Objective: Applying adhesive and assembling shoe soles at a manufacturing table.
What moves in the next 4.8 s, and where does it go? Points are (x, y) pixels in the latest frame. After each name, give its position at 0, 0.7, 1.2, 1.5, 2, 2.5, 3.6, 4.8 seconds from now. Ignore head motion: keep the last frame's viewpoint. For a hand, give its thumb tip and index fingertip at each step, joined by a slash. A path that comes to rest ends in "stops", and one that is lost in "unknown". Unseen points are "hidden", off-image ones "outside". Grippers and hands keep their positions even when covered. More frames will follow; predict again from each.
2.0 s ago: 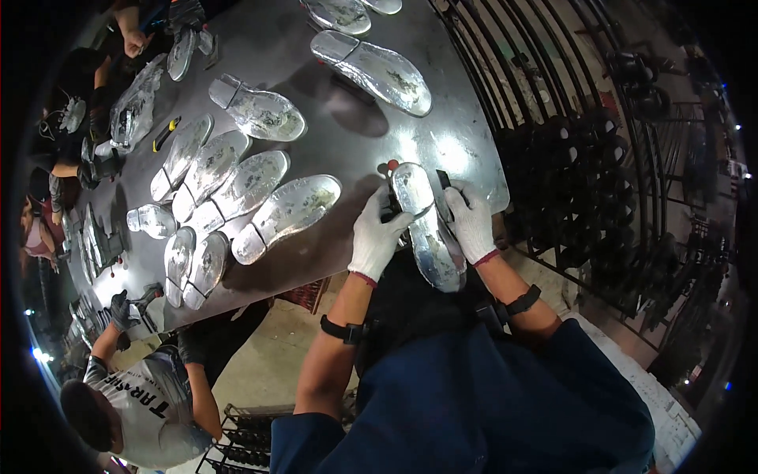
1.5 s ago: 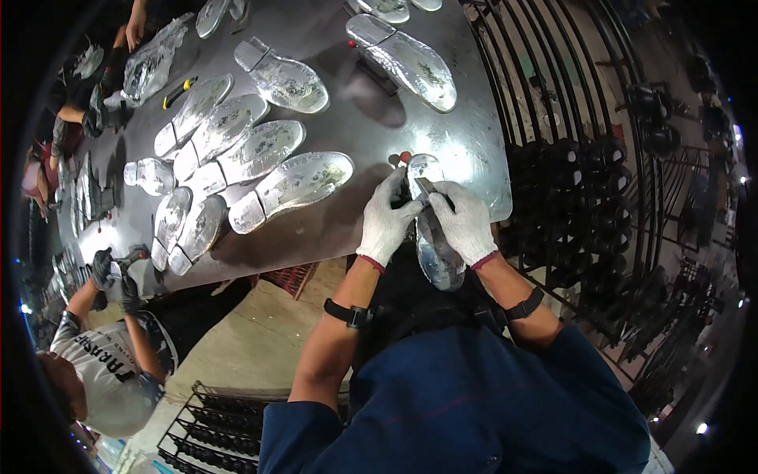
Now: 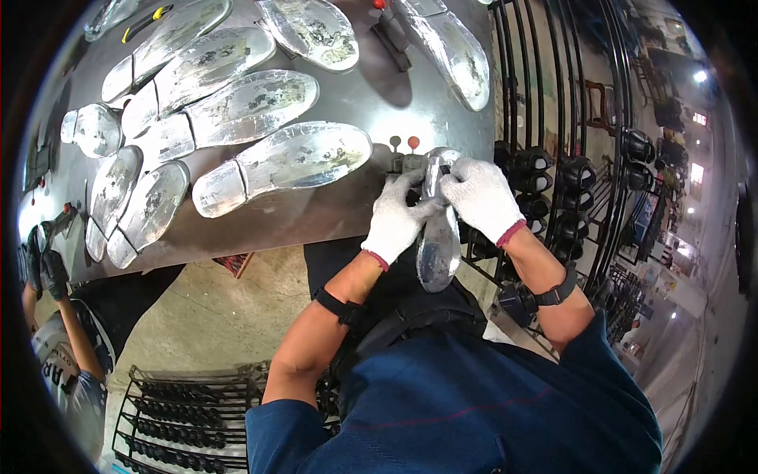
flat black trimming blade: (444, 173) (440, 172) (438, 169) hidden hidden hidden hidden (459, 192)
right hand: (451, 177)/(456, 181) (443, 178)/(451, 180) (444, 174)/(444, 172) (446, 178)/(446, 173) (441, 177)/(442, 174) (439, 173)/(439, 170) (430, 166)/(429, 163) (445, 165)/(448, 168)

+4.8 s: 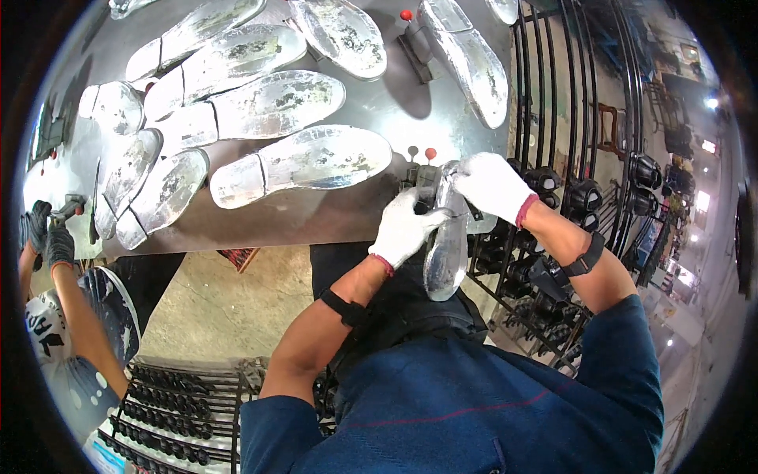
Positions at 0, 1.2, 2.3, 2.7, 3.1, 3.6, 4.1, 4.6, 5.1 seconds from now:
silver shoe sole mold: (448, 235) (452, 235) (469, 245) (473, 251) (460, 238) (438, 221) (443, 220) (473, 226) (475, 243)
flat black trimming blade: (470, 206) hidden (458, 143) (458, 149) (465, 138) (469, 160) (479, 173) (489, 187) (434, 204)
strip of silver film scrap: hidden hidden (424, 182) (416, 218) (350, 259) hidden hidden hidden hidden
left hand: (446, 213)/(431, 195) (431, 201)/(421, 180) (417, 199)/(411, 190) (408, 232)/(401, 230) (343, 271)/(338, 274) unknown
right hand: (458, 179)/(461, 182) (460, 169)/(447, 156) (462, 138)/(446, 147) (464, 141)/(448, 152) (463, 142)/(448, 153) (468, 162)/(458, 168) (463, 174)/(451, 182) (504, 180)/(492, 181) (471, 198)/(458, 206)

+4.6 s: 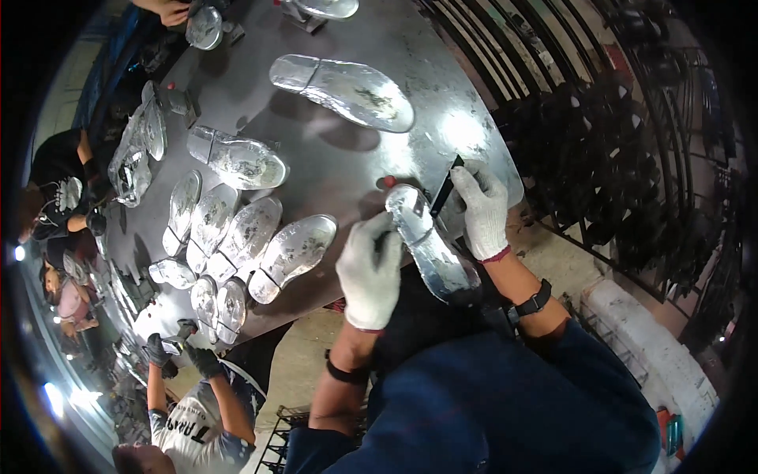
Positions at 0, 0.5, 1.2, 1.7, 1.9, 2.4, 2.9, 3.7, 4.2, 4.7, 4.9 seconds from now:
silver shoe sole mold: (431, 245) (444, 258) (432, 262) (429, 265) stops
flat black trimming blade: (447, 186) (401, 234) (396, 204) (378, 195) (379, 193) hidden hidden (383, 199) (375, 197) hidden hidden
left hand: (393, 235)/(388, 219) (428, 249)/(414, 232) (400, 209)/(381, 214) (382, 210)/(371, 214) (381, 211)/(372, 222) (389, 210)/(387, 209) (390, 211)/(376, 208) (384, 216)/(377, 221) (367, 227)/(365, 225) (385, 207)/(371, 201) (381, 211)/(365, 205)
right hand: (458, 170)/(450, 175) (431, 209)/(433, 218) (415, 233)/(421, 210) (407, 231)/(413, 211) (409, 235)/(415, 215) (403, 242)/(405, 199) (403, 239)/(402, 204) (407, 243)/(407, 205) stops

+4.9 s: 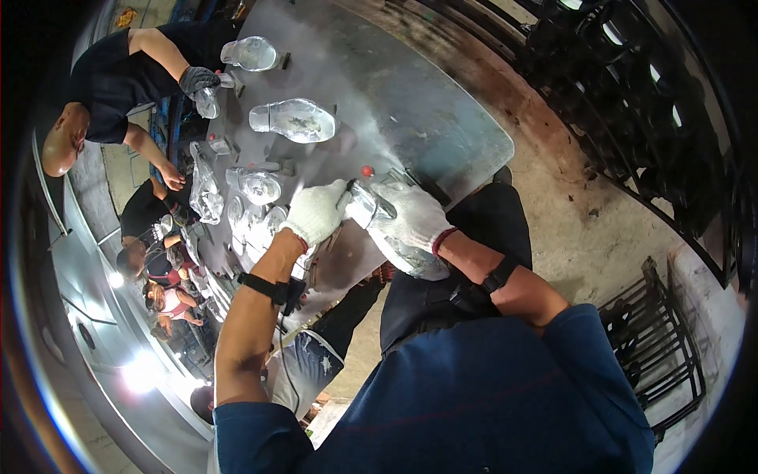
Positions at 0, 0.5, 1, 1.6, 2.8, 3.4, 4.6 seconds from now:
flat black trimming blade: hidden hidden hidden (347, 171) (348, 168) (354, 165) (358, 157)
left hand: (347, 199)/(339, 197) (349, 207)/(348, 206) (345, 208)/(342, 205) (351, 185)/(346, 188) (355, 174)/(352, 185) (359, 172)/(358, 182) (362, 167)/(361, 175)
right hand: (377, 221)/(377, 188) (377, 224)/(377, 191) (378, 221)/(377, 190) (381, 194)/(376, 169) (415, 190)/(409, 178) (385, 176)/(382, 168) (390, 180)/(388, 165)

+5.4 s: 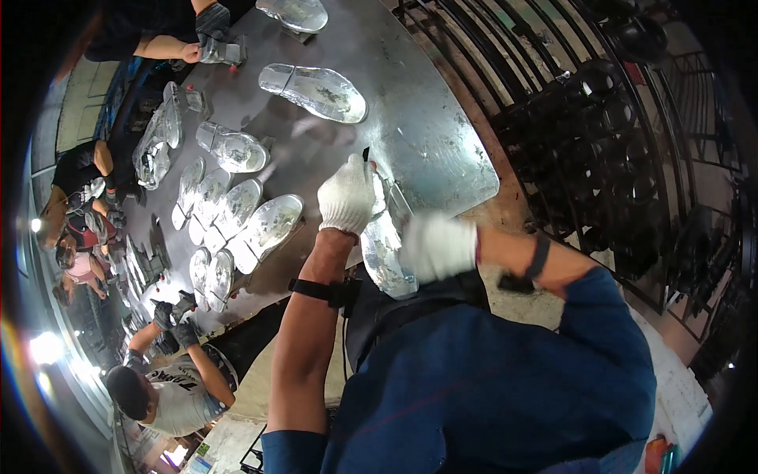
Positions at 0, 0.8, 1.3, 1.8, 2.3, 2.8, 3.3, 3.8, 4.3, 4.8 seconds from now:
silver shoe sole mold: (384, 239) (375, 232) (357, 223) (403, 227) (390, 215) (395, 159) (389, 109) (305, 82) stops
silver shoe sole mold: (314, 91) (314, 91) (314, 91) (314, 91) (314, 91) (317, 90) (327, 120) (360, 191) (378, 206) (399, 223)
flat black trimming blade: (366, 155) (333, 201) (324, 201) (316, 201) (308, 201) stops
strip of silver film scrap: (402, 204) (361, 230) (332, 249) (118, 183) hidden hidden hidden hidden hidden hidden
left hand: (371, 166)/(359, 174) (334, 211)/(329, 211) (332, 248)/(336, 239) (127, 183)/(116, 179) (181, 184)/(182, 172) (320, 84)/(324, 82) (331, 123)/(321, 116) (372, 196)/(363, 188) (380, 228)/(365, 209) (386, 232)/(380, 218)
right hand: (424, 257)/(430, 249) (370, 209)/(371, 210) (339, 253)/(339, 242) (413, 240)/(420, 221) (396, 229)/(397, 216) (404, 168)/(407, 158) (397, 111)/(400, 107) (323, 67)/(318, 77) (393, 224)/(397, 205) (424, 241)/(430, 219)

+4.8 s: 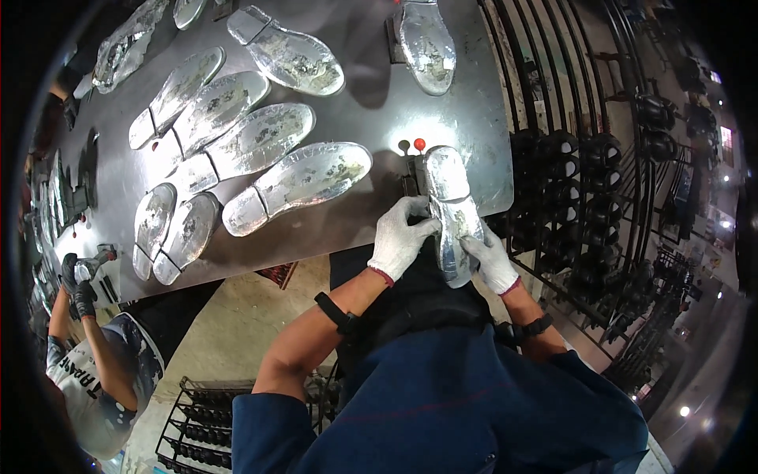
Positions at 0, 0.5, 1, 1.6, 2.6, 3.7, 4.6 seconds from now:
left hand: (436, 221)/(423, 204) (426, 218)/(414, 198) (439, 163)/(417, 135) (437, 160)/(430, 140) stops
right hand: (462, 238)/(461, 217) (464, 204)/(463, 188) (447, 200)/(452, 198) (453, 206)/(448, 194) (451, 198)/(447, 196) (453, 191)/(448, 195) (445, 191)/(439, 195)

